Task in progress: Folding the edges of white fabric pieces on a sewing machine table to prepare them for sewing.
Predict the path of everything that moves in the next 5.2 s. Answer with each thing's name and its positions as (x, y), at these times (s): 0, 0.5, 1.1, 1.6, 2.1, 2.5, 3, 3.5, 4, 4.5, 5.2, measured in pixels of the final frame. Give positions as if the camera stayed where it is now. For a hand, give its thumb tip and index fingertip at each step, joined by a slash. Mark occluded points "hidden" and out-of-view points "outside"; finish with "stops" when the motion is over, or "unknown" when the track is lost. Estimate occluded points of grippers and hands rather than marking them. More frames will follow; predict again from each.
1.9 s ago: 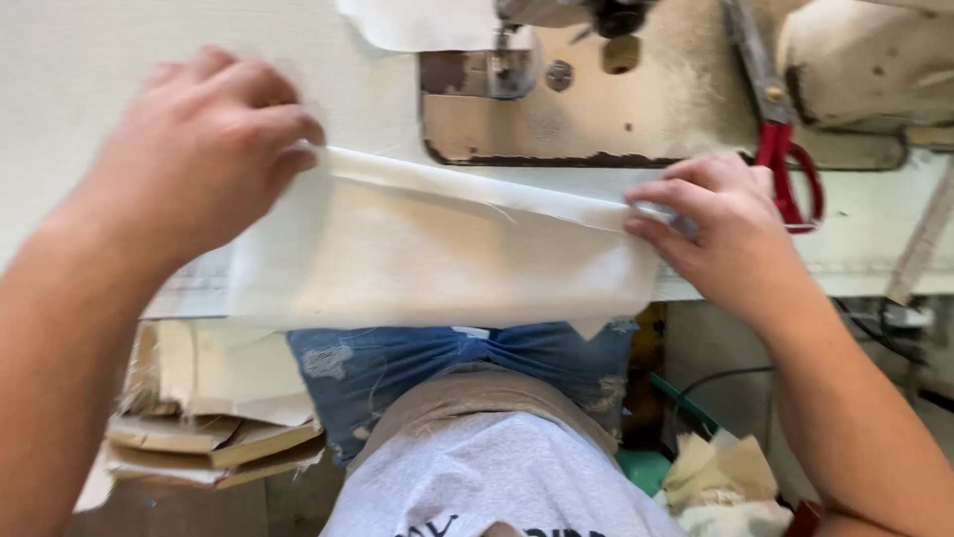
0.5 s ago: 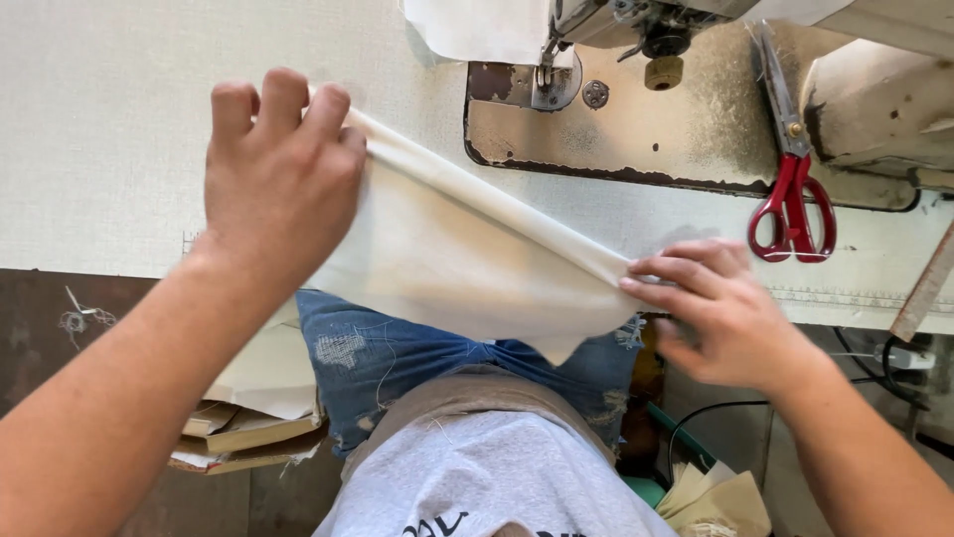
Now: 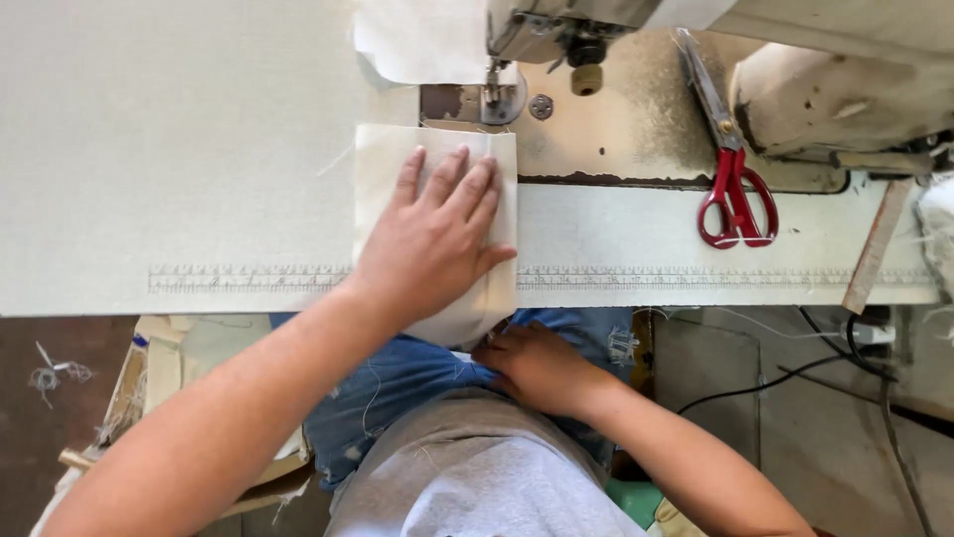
white fabric piece: (432, 231) (434, 231) (433, 214) (431, 216) (430, 210) (435, 241) (440, 245) (443, 190) (436, 160) (441, 149) (437, 120)
left hand: (517, 251)/(500, 168) (503, 227)/(503, 145) (501, 196)/(486, 118) (502, 200)/(491, 115) (491, 361)/(473, 328) (496, 372)/(477, 353) (504, 271)/(499, 215) (507, 237)/(504, 167) (505, 244)/(498, 173) (509, 279)/(504, 203) (503, 234)/(493, 170)
right hand: (491, 383)/(471, 359) (503, 217)/(510, 146) (500, 174)/(499, 102) (837, 151)/(858, 137) (616, 319)/(611, 307) (518, 350)/(497, 341) (531, 358)/(499, 339) (526, 298)/(501, 284) (525, 300)/(506, 291) (523, 317)/(503, 302) (533, 284)/(509, 260)

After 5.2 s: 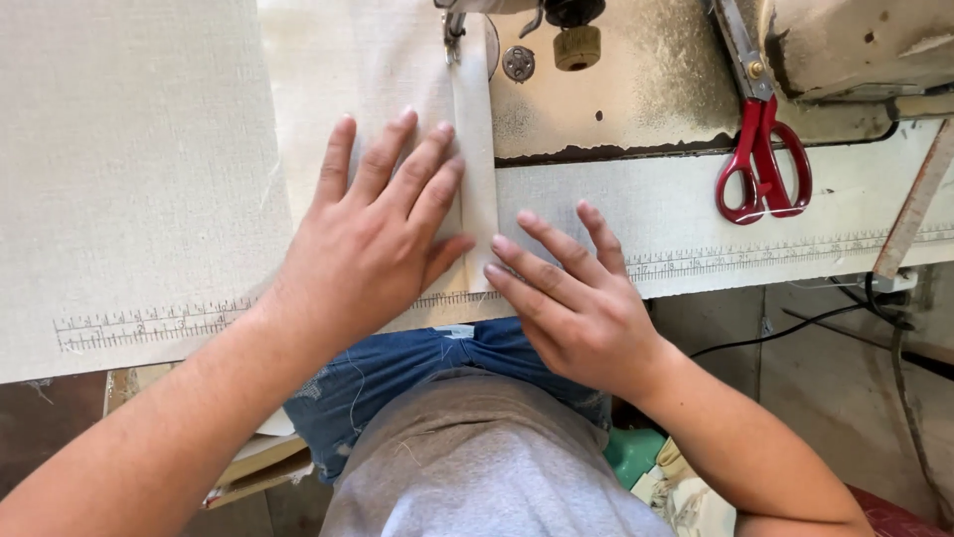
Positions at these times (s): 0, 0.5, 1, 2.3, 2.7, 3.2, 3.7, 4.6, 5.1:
white fabric piece: (380, 97) (377, 74) (371, 23) (409, 5) outside stops
white fabric piece: hidden hidden hidden hidden hidden hidden (257, 385) (102, 322) (31, 72)
left hand: (478, 238)/(460, 157) (470, 261)/(451, 170) (460, 179)/(437, 71) (395, 9)/(362, 2) (135, 435)/(167, 420) (271, 346)/(274, 369) (253, 386)/(269, 396) (135, 169)/(34, 77) outside
right hand: (518, 300)/(487, 272) (520, 288)/(480, 266) (513, 205)/(471, 181) (909, 118)/(931, 85) (406, 327)/(399, 286) (257, 357)/(188, 263) (271, 363)/(202, 270) (241, 290)/(246, 237) (150, 25)/(184, 19)

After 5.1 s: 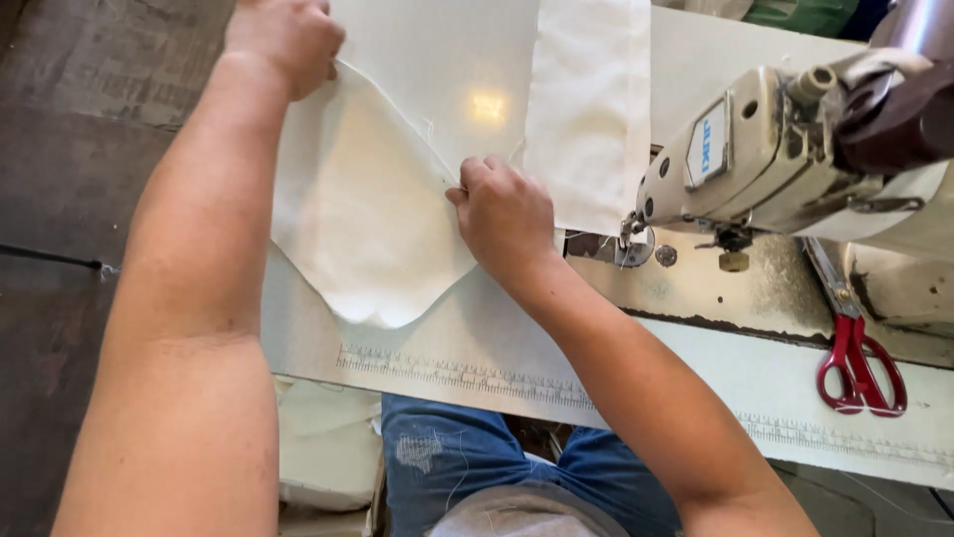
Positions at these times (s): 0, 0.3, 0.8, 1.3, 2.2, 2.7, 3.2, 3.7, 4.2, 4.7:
white fabric piece: (373, 201) (356, 141) (510, 401) (550, 361) (553, 386) (560, 404) (486, 360) (544, 351) (551, 345) (561, 331)
left hand: (332, 74)/(329, 53) outside/(267, 7) (304, 283)/(303, 277) (431, 248)/(436, 255) (440, 294)/(440, 290) (433, 308)/(435, 337) (468, 263)/(415, 227) (612, 341)/(601, 314) (605, 322)/(613, 278) (617, 301)/(620, 252)
right hand: (456, 194)/(476, 195) (471, 133)/(474, 136) (781, 392)/(793, 384) (743, 322)/(725, 333) (709, 367)/(722, 362) (714, 392)/(721, 398) (630, 467)/(620, 457) (580, 495)/(577, 471) (604, 340)/(617, 274) (617, 309)/(626, 243)

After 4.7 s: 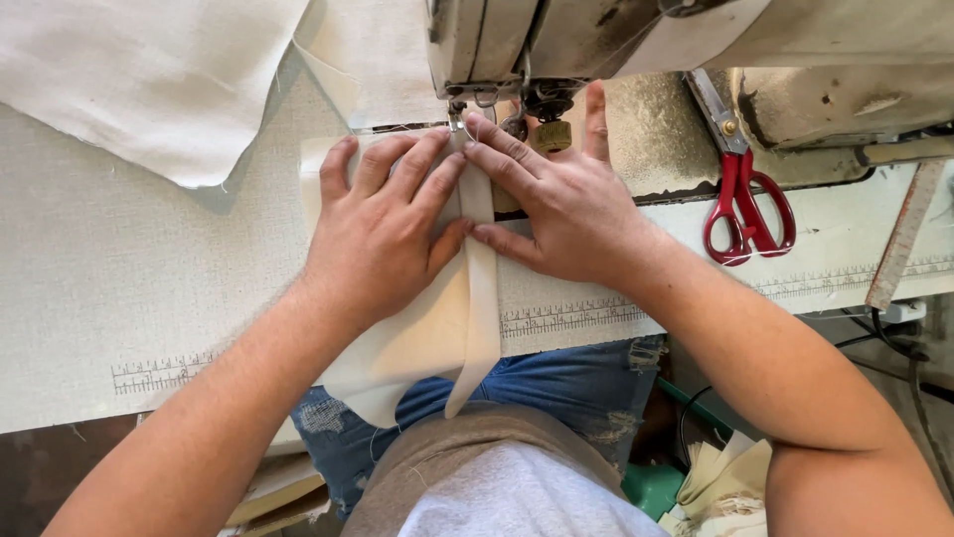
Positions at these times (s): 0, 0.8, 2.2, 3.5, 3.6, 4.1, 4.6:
white fabric piece: (405, 276) (413, 308) (417, 319) (408, 305) (407, 305) (410, 275) (408, 197)
white fabric piece: (149, 78) (149, 78) (149, 78) (132, 183) (157, 182) (135, 167) (135, 167)
left hand: (468, 217)/(457, 151) (480, 230)/(462, 141) (493, 335)/(484, 257) (119, 249)/(78, 220) (148, 246)/(124, 201) (495, 340)/(478, 264) (489, 295)/(474, 207)
right hand: (468, 230)/(461, 137) (836, 210)/(863, 174) (514, 413)/(487, 396) (506, 416)/(488, 412) (497, 421)/(486, 420) (514, 425)/(489, 410) (507, 364)/(488, 351)

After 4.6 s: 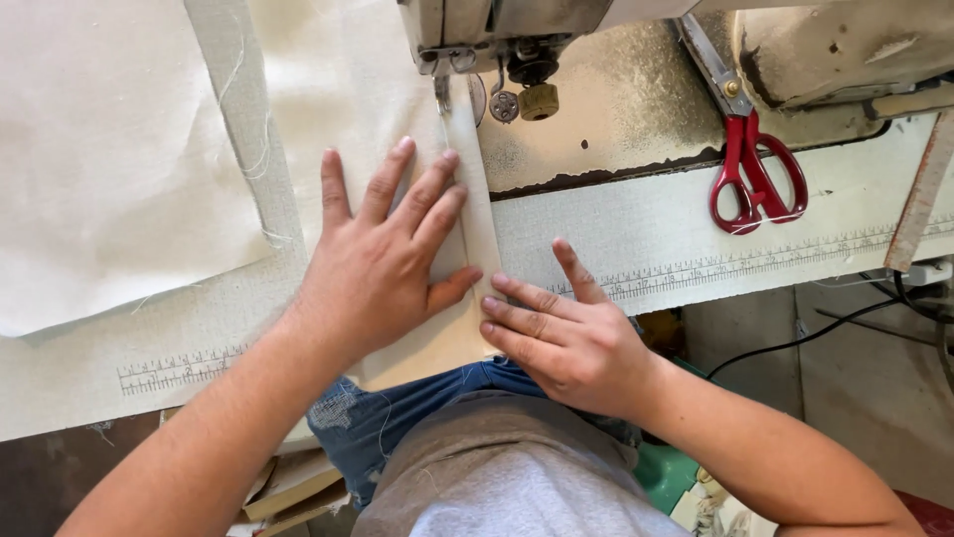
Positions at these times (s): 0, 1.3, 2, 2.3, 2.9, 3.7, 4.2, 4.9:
white fabric piece: (380, 172) (360, 96) (365, 62) (359, 53) (341, 75) stops
white fabric piece: (119, 157) (119, 157) (119, 157) (119, 157) (70, 160) (401, 275) (393, 297) (395, 311)
left hand: (482, 275)/(462, 186) (466, 244)/(438, 153) (446, 112)/(420, 38) (439, 94)/(420, 17) (180, 269)/(98, 185) (266, 178)/(269, 161) (199, 177)/(231, 205) (239, 215)/(240, 206)
right hand: (503, 343)/(483, 330) (514, 263)/(477, 244) (504, 159)/(456, 133) (778, 85)/(752, 65) (794, 206)/(786, 192) (574, 244)/(590, 203) (606, 231)/(595, 240) (586, 261)/(589, 238)

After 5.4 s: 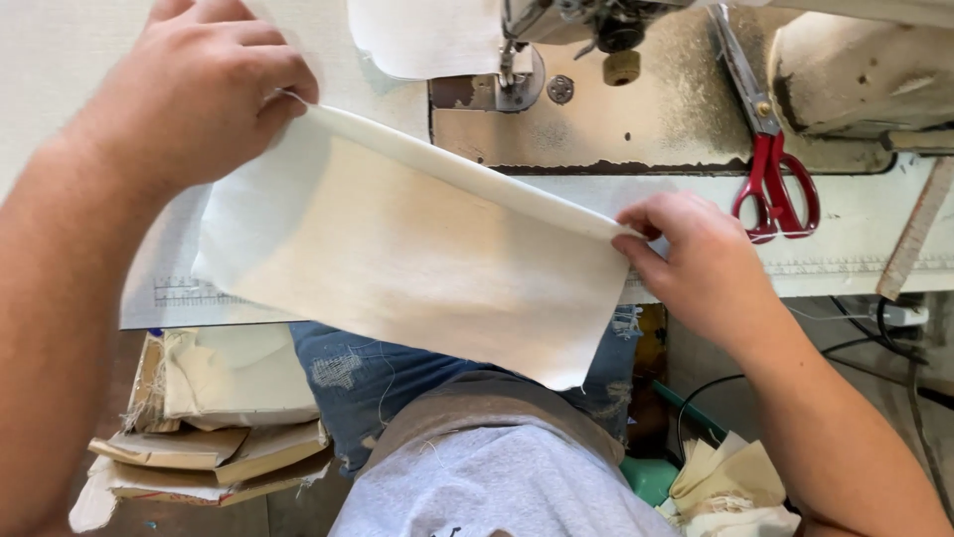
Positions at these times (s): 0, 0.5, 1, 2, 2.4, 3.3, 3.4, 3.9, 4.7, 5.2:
white fabric piece: (417, 246) (397, 259) (418, 264) (433, 215) (432, 217) (435, 194) (431, 199) (436, 249) (438, 239) (433, 175)
left hand: (292, 95)/(304, 105) (283, 138)/(262, 146) (478, 210)/(475, 154) (497, 199)/(498, 106) (499, 183)/(491, 96) (500, 356)/(478, 294) (495, 358)/(465, 287) (482, 270)/(488, 246) (515, 275)/(510, 195) (512, 209)/(512, 125)
right hand: (623, 240)/(624, 227) (580, 330)/(560, 298) (489, 365)/(497, 371) (496, 204)/(504, 96) (497, 189)/(505, 91) (546, 344)/(537, 334) (547, 340)/(543, 330) (520, 364)/(506, 362) (530, 357)/(507, 341) (525, 283)/(504, 274)

